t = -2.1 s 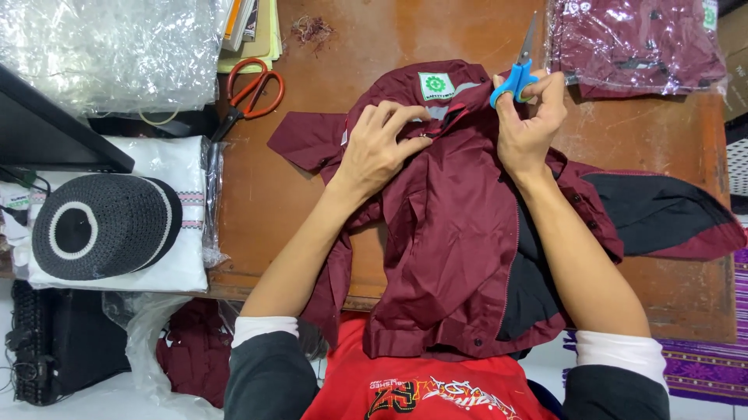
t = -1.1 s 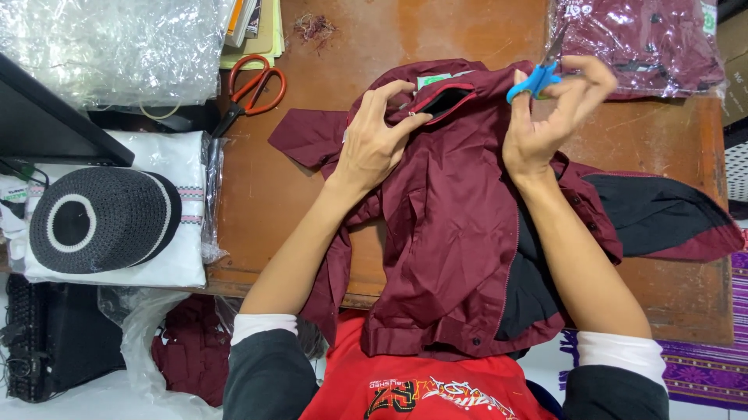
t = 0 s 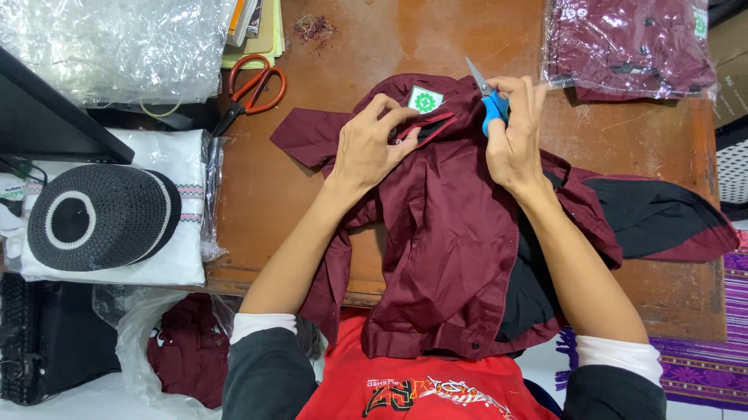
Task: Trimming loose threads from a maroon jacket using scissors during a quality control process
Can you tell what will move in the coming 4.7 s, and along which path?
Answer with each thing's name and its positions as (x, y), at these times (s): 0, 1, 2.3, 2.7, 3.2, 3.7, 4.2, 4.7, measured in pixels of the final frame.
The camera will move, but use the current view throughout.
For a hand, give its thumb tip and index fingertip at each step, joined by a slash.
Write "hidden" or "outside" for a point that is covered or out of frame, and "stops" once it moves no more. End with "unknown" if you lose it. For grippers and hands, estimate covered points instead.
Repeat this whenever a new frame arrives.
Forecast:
blue-handled scissors: (489, 98) (626, 53) (619, 56) stops
left hand: (418, 129)/(414, 112) (407, 125)/(404, 121) (403, 119)/(400, 114) (402, 131)/(404, 124) (406, 148)/(400, 149) (405, 144)/(393, 149) (404, 140)/(403, 145) (411, 135)/(409, 141)
right hand: (498, 124)/(488, 93) (605, 76)/(623, 64) (456, 118)/(443, 101) (460, 111)/(460, 118) (464, 125)/(457, 137) (458, 133)/(460, 138) (462, 132)/(461, 140) (427, 133)/(424, 128)

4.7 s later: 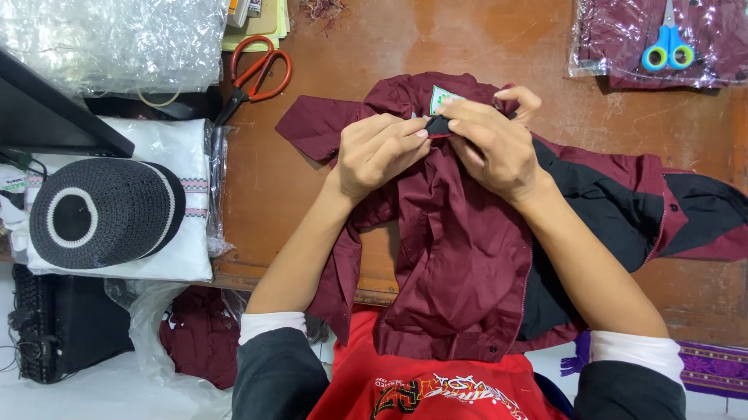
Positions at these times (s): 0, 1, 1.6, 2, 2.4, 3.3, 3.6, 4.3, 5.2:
left hand: (429, 130)/(426, 137) (434, 134)/(440, 134) (434, 136)/(440, 137) (436, 134)/(435, 137) (430, 128)/(433, 127) (325, 48)/(316, 30) (440, 155)/(434, 97) (438, 135)/(440, 110) (445, 136)/(441, 116)
right hand: (447, 129)/(444, 123) (460, 125)/(449, 135) (462, 122)/(444, 138) (450, 127)/(447, 139) (458, 125)/(446, 139) (466, 122)/(454, 139) (462, 124)/(476, 128) (486, 125)/(489, 95) (447, 117)/(457, 127)

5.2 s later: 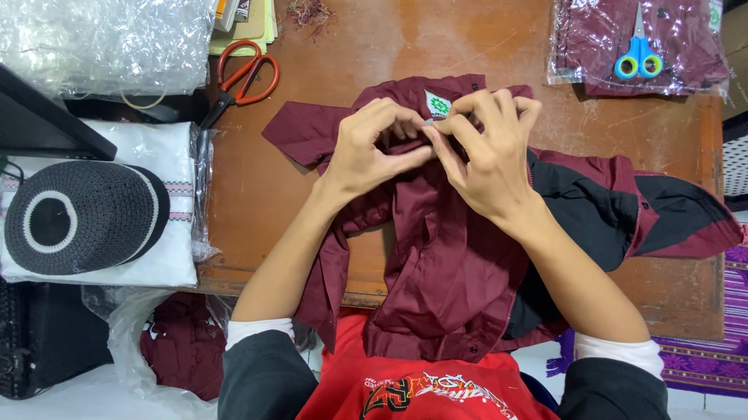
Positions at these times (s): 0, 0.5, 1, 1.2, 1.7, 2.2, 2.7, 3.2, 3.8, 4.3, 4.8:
maroon jacket with black lining: (470, 217) (470, 215) (460, 207) (453, 200) (463, 182) (466, 186) (467, 178) (466, 183) stops
left hand: (430, 140)/(426, 121) (417, 123)/(404, 124) (373, 78)/(365, 79) (345, 63)/(339, 66) (351, 72)/(334, 53) (400, 135)/(372, 158) (367, 89)/(352, 109) (381, 91)/(368, 111) (393, 126)/(389, 99) (394, 113)/(368, 105) (401, 161)/(400, 127)
right hand: (432, 122)/(442, 131) (494, 73)/(506, 89) (484, 133)/(504, 63) (476, 149)/(481, 84) (526, 61)/(527, 50) (497, 94)/(514, 67) (506, 84)/(533, 51) (495, 94)/(533, 49) (390, 197)/(401, 121) (387, 189)/(404, 105) (390, 189)/(405, 105)

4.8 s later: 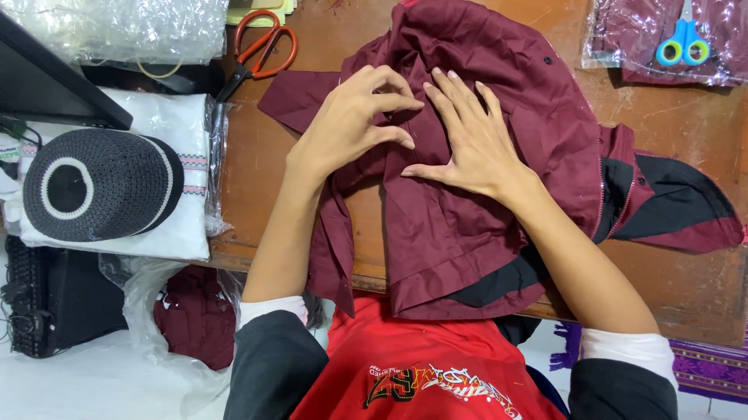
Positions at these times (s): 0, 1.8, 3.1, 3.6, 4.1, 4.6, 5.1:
maroon jacket with black lining: (482, 166) (481, 159) (485, 163) (485, 159) (488, 150) (494, 171) (488, 172)
left hand: (419, 144)/(421, 108) (402, 53)/(412, 43) (358, 43)/(364, 63) unknown
right hand: (405, 173)/(427, 85) (408, 174)/(438, 84) (412, 175)/(435, 103) (413, 174)/(436, 102) (454, 129)/(478, 83) (439, 124)/(474, 99) (465, 148)/(467, 159)

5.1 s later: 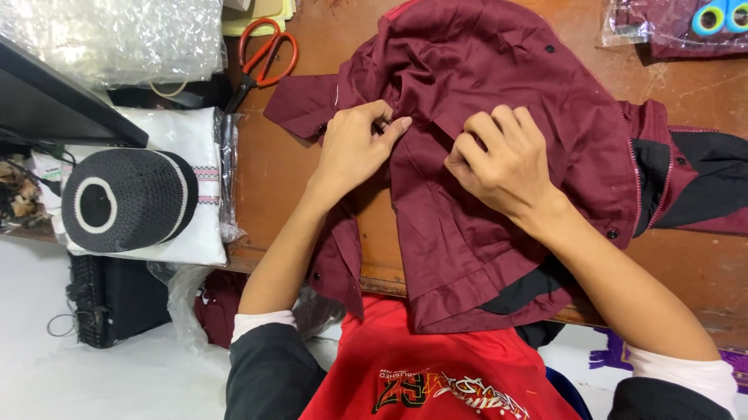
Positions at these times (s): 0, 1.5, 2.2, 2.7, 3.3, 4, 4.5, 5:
maroon jacket with black lining: (493, 167) (485, 145) (483, 163) (482, 162) (475, 164) (470, 163) (467, 161) (475, 168)
blue-handled scissors: (725, 12) (725, 12) (725, 12) (725, 12) outside (727, 14) (488, 125) (476, 131)
left hand: (403, 124)/(393, 131) (420, 96)/(425, 98) (432, 114)/(432, 116) (412, 98)/(425, 89) (431, 116)/(428, 105) (433, 124)/(433, 114) (430, 129)/(432, 123) (440, 141)/(447, 137)
right hand: (469, 141)/(471, 153) (452, 159)/(455, 141) (454, 171)/(449, 166) (489, 140)/(493, 145) (710, 7)/(730, 21) (711, 42)/(726, 39) (494, 141)/(513, 127) (479, 145)/(502, 133)

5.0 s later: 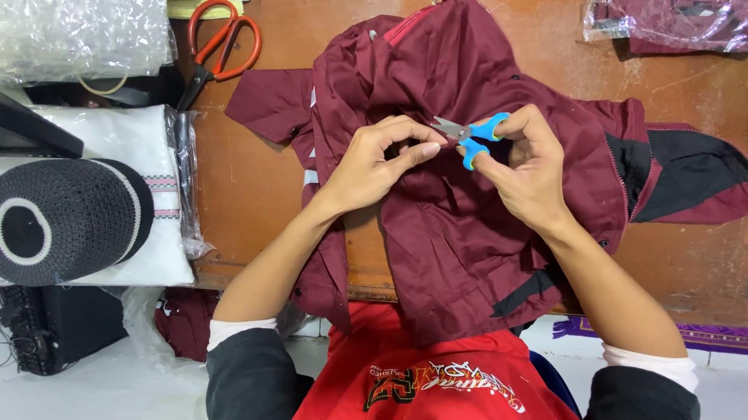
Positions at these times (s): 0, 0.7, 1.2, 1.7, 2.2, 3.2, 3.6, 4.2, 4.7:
maroon jacket with black lining: (473, 177) (483, 177) (480, 174) (481, 173) (481, 175) (491, 175) stops
blue-handled scissors: (470, 135) (479, 103) (461, 113) (471, 109) (471, 115) (472, 116) (467, 122) stops
left hand: (438, 149)/(444, 145) (437, 138)/(444, 131) (432, 137)/(437, 124) (435, 141)/(440, 129) (430, 142)/(436, 133) (446, 141)/(453, 134) (441, 145)/(453, 139) (431, 136)/(429, 130) (433, 132)/(431, 135)
right hand: (472, 149)/(497, 138) (468, 131)/(494, 118) (461, 139)/(481, 116) (466, 140)/(489, 121) (467, 143)/(488, 123) (471, 148)/(487, 119) (467, 151)/(482, 126) stops

